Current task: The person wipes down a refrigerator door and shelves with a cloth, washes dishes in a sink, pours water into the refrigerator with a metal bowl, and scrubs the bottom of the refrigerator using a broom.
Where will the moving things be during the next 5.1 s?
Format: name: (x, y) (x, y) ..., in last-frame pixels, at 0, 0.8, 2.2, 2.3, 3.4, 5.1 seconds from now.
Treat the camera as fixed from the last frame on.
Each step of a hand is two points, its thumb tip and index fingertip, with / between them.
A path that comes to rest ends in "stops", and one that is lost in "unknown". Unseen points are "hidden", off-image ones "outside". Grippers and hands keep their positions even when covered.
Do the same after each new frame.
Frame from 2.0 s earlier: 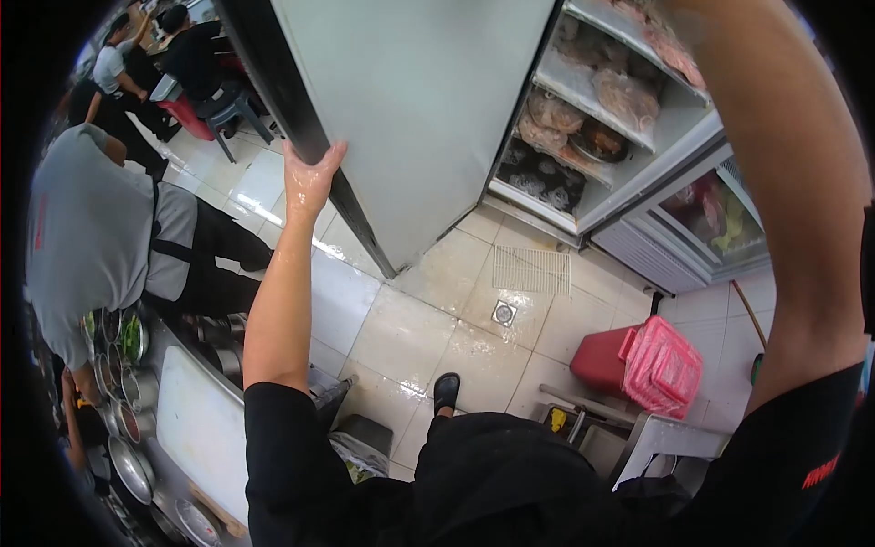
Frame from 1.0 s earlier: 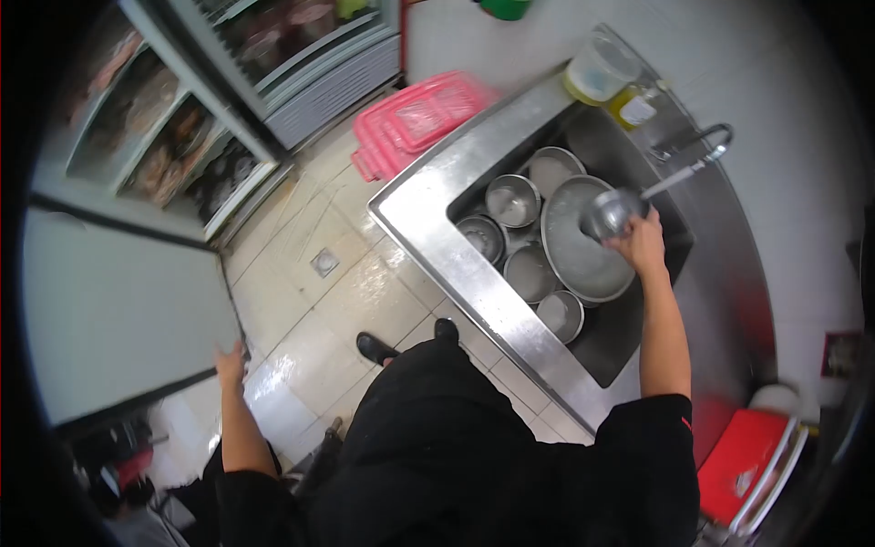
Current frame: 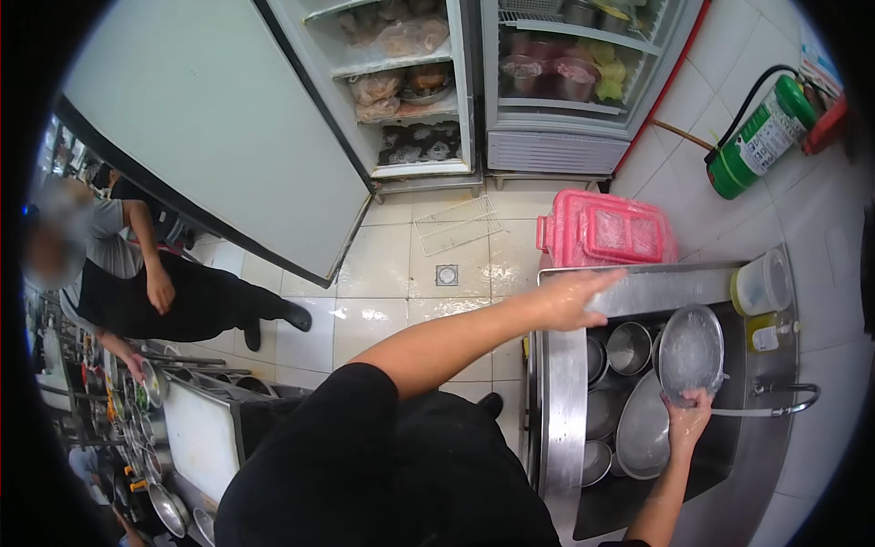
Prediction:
small metal bowl: (690, 353) (453, 112) (444, 150) (444, 159) (678, 245) (659, 408)
left hand: (598, 320)/(619, 268) (442, 133)/(437, 124) (444, 164)/(437, 162) (443, 168)/(438, 171) (524, 170)/(526, 162) (776, 16)/(774, 19)
right hand: (663, 402)/(684, 399) (489, 114)/(504, 107) (465, 120)/(469, 122) (464, 121)/(468, 123) (692, 256)/(692, 252) (660, 270)/(694, 275)

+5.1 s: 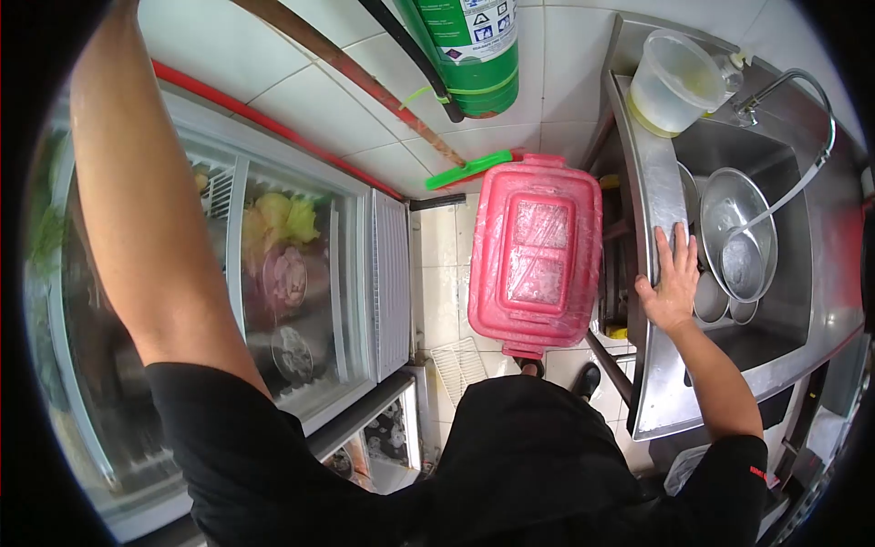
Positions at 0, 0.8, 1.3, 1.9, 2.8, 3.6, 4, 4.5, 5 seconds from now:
green and red broom with wooden handle: (358, 77) (363, 533) (457, 534) (462, 544) (443, 505) (430, 514) (450, 520) (446, 524) (433, 511)
right hand: (645, 282)/(662, 229) outside outside outside outside outside outside outside outside

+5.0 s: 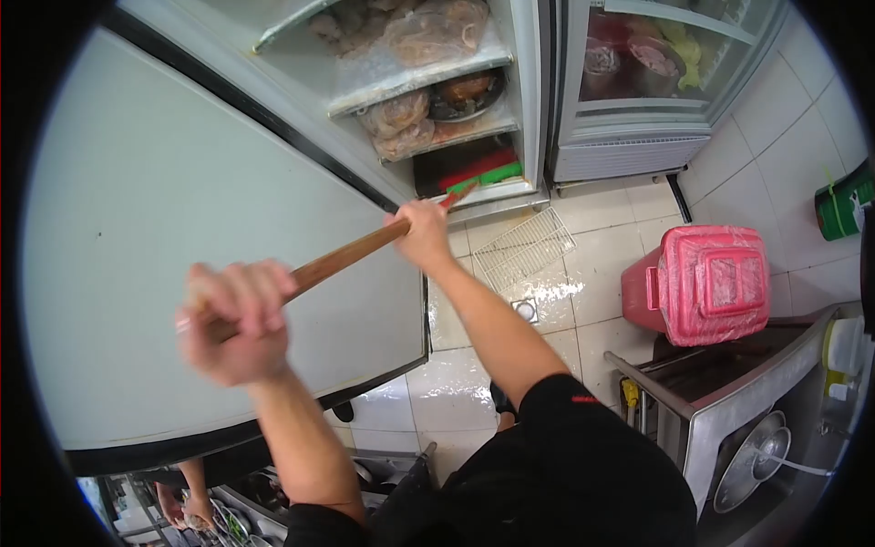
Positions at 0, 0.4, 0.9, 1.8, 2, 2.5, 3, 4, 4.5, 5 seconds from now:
small metal bowl: (770, 454) (770, 454) (770, 454) (768, 454) (760, 459) (775, 457) (792, 396) (426, 178) (651, 275) (797, 457)
green and red broom with wooden handle: (383, 238) (401, 230) (419, 236) (519, 393) (519, 416) (469, 418) (384, 395) (336, 367) (355, 388) (440, 392)
left hand: (178, 311)/(229, 321) (281, 299)/(317, 308) (250, 304)/(289, 320) (300, 375)/(341, 390) (390, 383)/(404, 400) (350, 389)/(370, 399) (348, 387)/(364, 386) (292, 384)/(287, 386) (325, 388)/(309, 403) (392, 403)/(379, 396)
right hand: (388, 225)/(398, 227) (401, 207)/(412, 210) (407, 224)/(411, 221) (754, 464)/(754, 464) (758, 470)/(769, 466) (765, 472)/(759, 469) (796, 407)/(790, 398) (470, 181)/(467, 182) (691, 277)/(682, 270) (786, 473)/(785, 467)

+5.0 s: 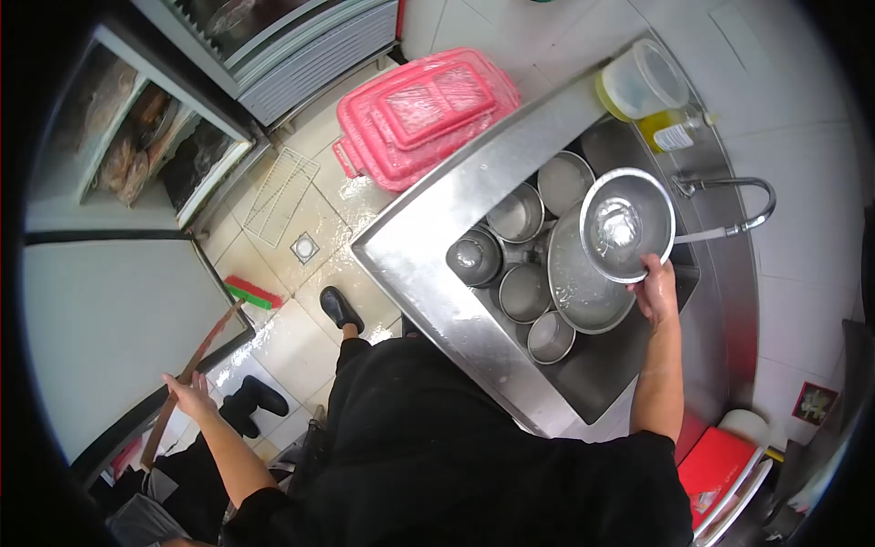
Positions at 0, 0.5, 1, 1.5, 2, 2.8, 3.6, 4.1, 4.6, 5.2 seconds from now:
small metal bowl: (626, 226) (595, 254) (582, 207) (220, 192) (116, 201) (196, 214) (274, 125) (610, 259) (547, 272) (547, 272)
green and red broom with wooden handle: (202, 349) (183, 358) (176, 379) (165, 379) (160, 373) (163, 366) (153, 361) (160, 343) (62, 379) (99, 266)
left hand: (163, 372)/(173, 377) (149, 371)/(165, 374) (161, 381)/(172, 378) (157, 383)/(166, 378) (152, 391)/(162, 386) (153, 393)/(163, 386) (137, 370)/(142, 363) (95, 374)/(103, 373) unknown
right hand: (641, 254)/(635, 248) (608, 271)/(612, 269) (601, 240)/(594, 232) (221, 196)/(230, 191) (117, 200)/(121, 198) (189, 212)/(193, 212) (289, 121)/(297, 123) (630, 269)/(629, 267) (228, 275)/(219, 230) (116, 256)/(123, 252)

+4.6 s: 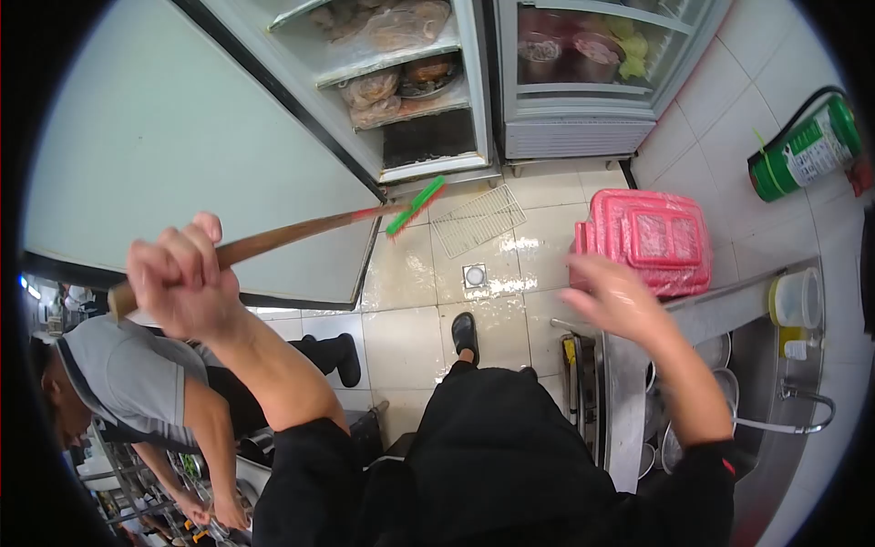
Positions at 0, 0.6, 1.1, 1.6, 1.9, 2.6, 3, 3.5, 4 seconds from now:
green and red broom with wooden handle: (304, 231) (338, 159) (348, 141) (346, 155) (329, 186) (337, 165) (314, 159) (326, 152) (318, 156)
left hand: (134, 262)/(170, 275) (276, 185)/(288, 195) (279, 177)/(289, 182) (290, 202)/(292, 206) (245, 213)/(257, 222) (295, 206)/(295, 212) (212, 208)/(236, 206) (244, 200)/(256, 202) (202, 210)/(227, 211)
right hand: (567, 298)/(570, 259) (343, 163)/(353, 166) (353, 148)/(363, 150) (351, 162)/(362, 164) (347, 185)/(359, 189) (341, 161)/(350, 163) (324, 167)/(333, 170) stops

